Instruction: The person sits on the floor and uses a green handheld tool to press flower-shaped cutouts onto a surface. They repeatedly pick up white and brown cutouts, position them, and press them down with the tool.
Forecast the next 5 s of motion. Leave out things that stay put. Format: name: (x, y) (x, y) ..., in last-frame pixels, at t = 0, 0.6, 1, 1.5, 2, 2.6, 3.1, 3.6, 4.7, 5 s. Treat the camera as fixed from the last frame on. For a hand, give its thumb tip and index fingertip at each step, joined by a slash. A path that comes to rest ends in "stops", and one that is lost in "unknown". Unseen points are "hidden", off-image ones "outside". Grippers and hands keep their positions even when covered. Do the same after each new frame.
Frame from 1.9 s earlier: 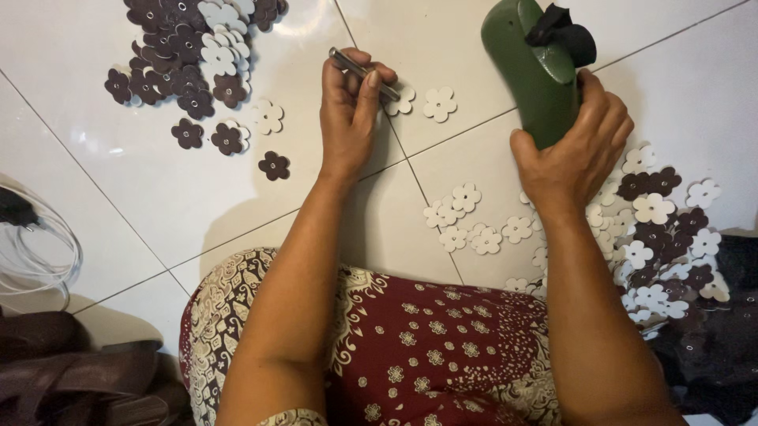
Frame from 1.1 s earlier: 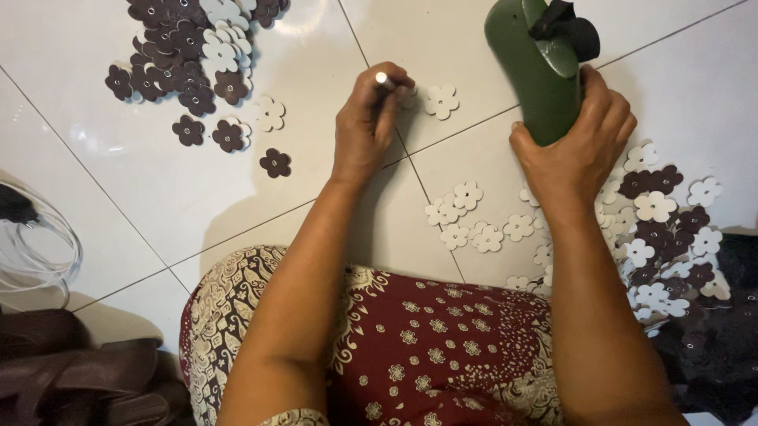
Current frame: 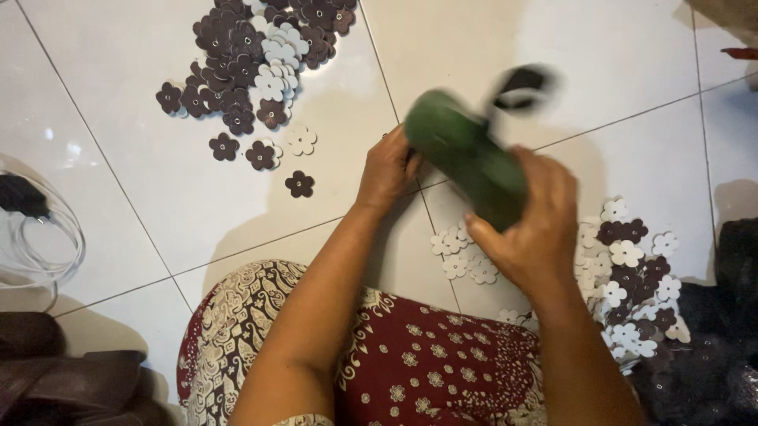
green shoe last: (471, 160) (549, 130) (546, 130) (545, 130) (543, 133) (543, 131) (543, 131) (546, 127) (539, 145) (549, 134)
metal punch rod: (414, 120) (405, 111) (430, 156) (419, 128) (424, 128) (428, 130) (431, 131) (463, 144) (459, 134) (405, 109)
white flower cutout: hidden hidden (444, 197) (455, 225) stops
left hand: (424, 148)/(429, 120) (414, 137)/(402, 109) (439, 194)/(436, 177) (429, 130)/(423, 105) (436, 132)/(431, 109) (441, 134)/(438, 112) (443, 136)/(442, 114) (457, 157)/(476, 125) (458, 150)/(463, 123) (422, 117)/(418, 112)
right hand: (480, 224)/(521, 157) (527, 176)/(587, 142) (526, 175)/(585, 141) (526, 176)/(581, 141) (528, 178)/(580, 146) (530, 179)/(580, 145) (529, 180)/(580, 146) (527, 176)/(581, 138) (516, 200)/(572, 155) (529, 180)/(589, 141)

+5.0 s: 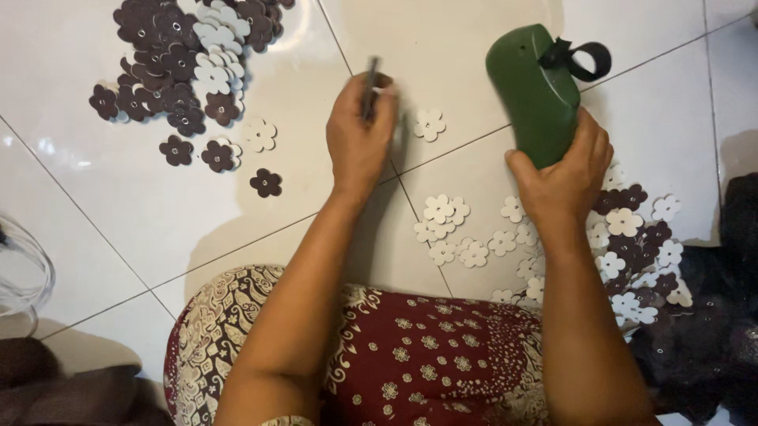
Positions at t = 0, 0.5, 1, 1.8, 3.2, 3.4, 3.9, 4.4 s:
metal punch rod: (371, 88) (430, 120) (303, 122) (325, 145) (376, 101) (377, 102) (379, 102) (405, 114)
white flower cutout: (429, 124) (452, 147) (457, 229) stops
left hand: (390, 95)/(387, 89) (444, 145)/(428, 137) (324, 153)/(295, 153) (333, 152)/(314, 123) (396, 110)/(382, 87) (395, 111)/(383, 89) (399, 111)/(387, 89) (411, 124)/(411, 107)
right hand: (516, 153)/(580, 104) (512, 154)/(569, 110) (517, 154)/(575, 111) (513, 152)/(568, 111) stops

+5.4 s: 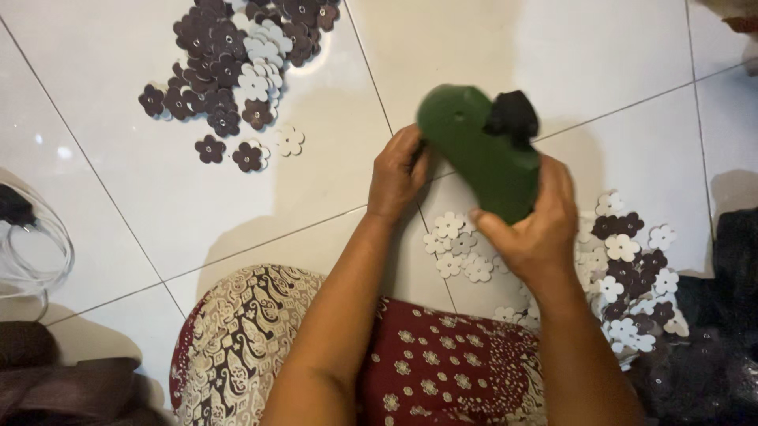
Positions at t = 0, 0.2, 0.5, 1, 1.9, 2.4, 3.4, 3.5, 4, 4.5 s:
green shoe last: (486, 154) (540, 125) (531, 127) (529, 127) (531, 132) (536, 155) stops
metal punch rod: (383, 136) (375, 137) (422, 124) (449, 167) (232, 78) (250, 77) (418, 137) (419, 140) (417, 150) (403, 180)
brown and white flower cutout: (424, 142) (424, 142) (429, 141) (463, 177) (472, 197) (472, 197) (472, 197) (472, 197) hidden hidden
stack of white flower cutouts: (255, 84) (255, 84) (255, 84) (255, 84) (261, 79) (274, 83) (427, 147) (427, 148) (426, 156) (423, 157)
left hand: (422, 148)/(427, 123) (391, 139)/(382, 121) (435, 146)/(417, 116) (468, 185)/(450, 183) (280, 87)/(217, 42) (279, 86)/(239, 56) (438, 163)/(424, 122) (439, 165)/(424, 122) (446, 168)/(431, 114) (436, 194)/(406, 129)
right hand: (481, 212)/(526, 156) (518, 179)/(577, 134) (512, 178)/(571, 138) (510, 169)/(571, 131) (496, 156)/(565, 122) (467, 231)/(548, 187) (383, 295)/(402, 301) (386, 276)/(404, 274) (408, 252)/(431, 204) (521, 291)/(513, 281)

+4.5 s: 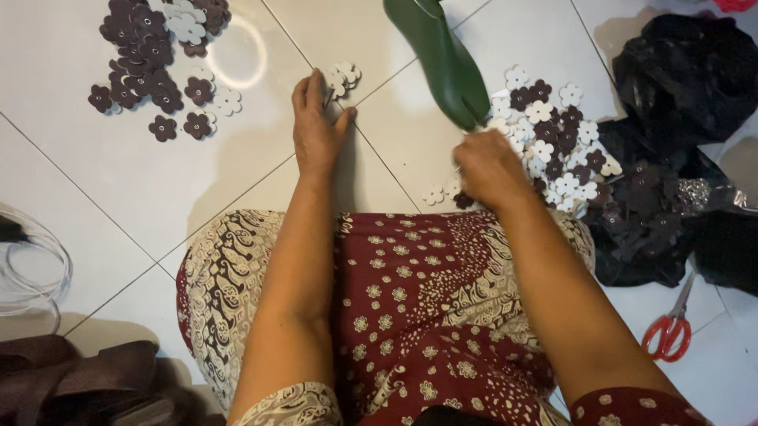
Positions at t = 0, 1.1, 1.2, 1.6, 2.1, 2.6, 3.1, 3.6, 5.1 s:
metal punch rod: (327, 93) (358, 140) stops
black plastic bag with brown cutouts: (642, 211) (642, 211) (642, 211) (642, 211) (642, 211) (645, 210) (653, 221) (658, 226) (650, 220)
left hand: (359, 100)/(313, 46) (362, 138)/(359, 114) stops
right hand: (464, 170)/(455, 165) (584, 231)/(611, 210) (591, 245)/(626, 223) (592, 191)/(638, 161) (614, 183)/(621, 171) (574, 255)/(590, 241) (646, 288)/(650, 285) (591, 222)/(619, 203) (637, 207)/(655, 208)

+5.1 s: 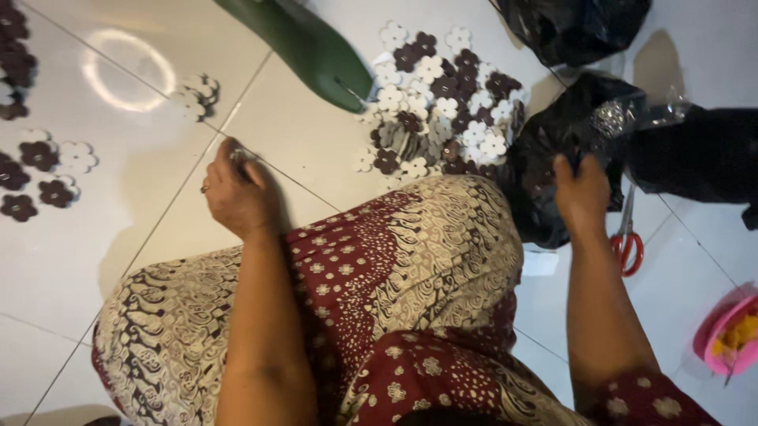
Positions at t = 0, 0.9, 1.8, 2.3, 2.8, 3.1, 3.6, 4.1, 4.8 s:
green shoe last: (298, 41) (298, 41) (298, 41) (298, 41) (298, 41) (298, 41) (284, 23) (296, 87) (294, 67)
metal punch rod: (238, 157) (241, 155) (244, 153) (246, 151) (254, 153) (254, 152) (251, 155) (247, 154) (244, 155)
stack of white flower cutouts: (197, 97) (197, 97) (170, 115) (145, 131) stops
white flower cutout: hidden hidden hidden (182, 97) (201, 105) stops
white flower cutout: hidden hidden hidden (188, 85) (211, 92) (223, 76) stops
black plastic bag with brown cutouts: (568, 154) (555, 144) stops
left hand: (245, 157)/(229, 133) (245, 155)/(220, 135) (251, 155)/(232, 149) (251, 154)/(227, 135) (261, 158)/(235, 138) (260, 159)/(234, 140) (254, 159)/(233, 139) stops
right hand: (551, 145)/(571, 139) (299, 132)/(292, 115) (125, 127)/(115, 104) (149, 100)/(148, 78) (181, 88)/(185, 78) (200, 73)/(199, 48) (286, 94)/outside (319, 88)/(275, 94) (311, 58)/(267, 66)

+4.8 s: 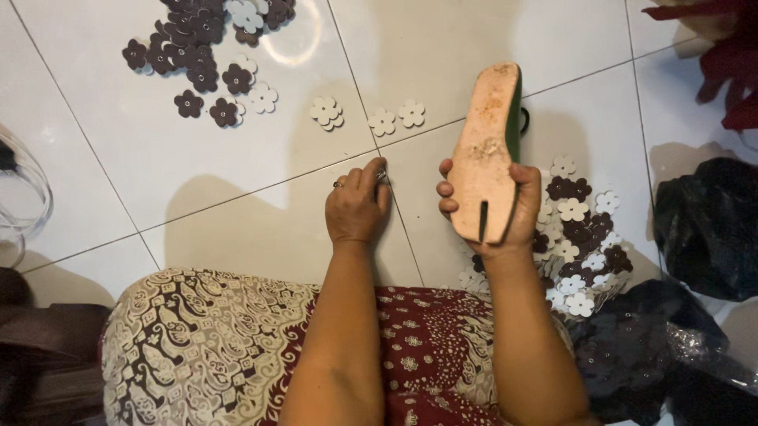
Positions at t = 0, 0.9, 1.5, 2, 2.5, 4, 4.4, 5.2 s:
green shoe last: (489, 154) (492, 132) (492, 127) (491, 127) (492, 128) (504, 104) (485, 110) (484, 108)
metal punch rod: (381, 176) (362, 98) (393, 87) (393, 84) (398, 85) (392, 94) (362, 103) (360, 107)
left hand: (382, 182)/(382, 161) (377, 107)/(364, 78) (410, 90)/(390, 65) (408, 88)/(388, 61) (413, 91)/(396, 62) (407, 96)/(399, 83) (366, 99)/(358, 88) (365, 104)/(357, 90)
right hand: (519, 165)/(469, 140) (487, 154)/(461, 141) (489, 153)/(461, 137) (488, 153)/(461, 137) (487, 154)/(460, 139) (462, 173)/(517, 132) (460, 174)/(516, 120) (458, 172)/(515, 118)

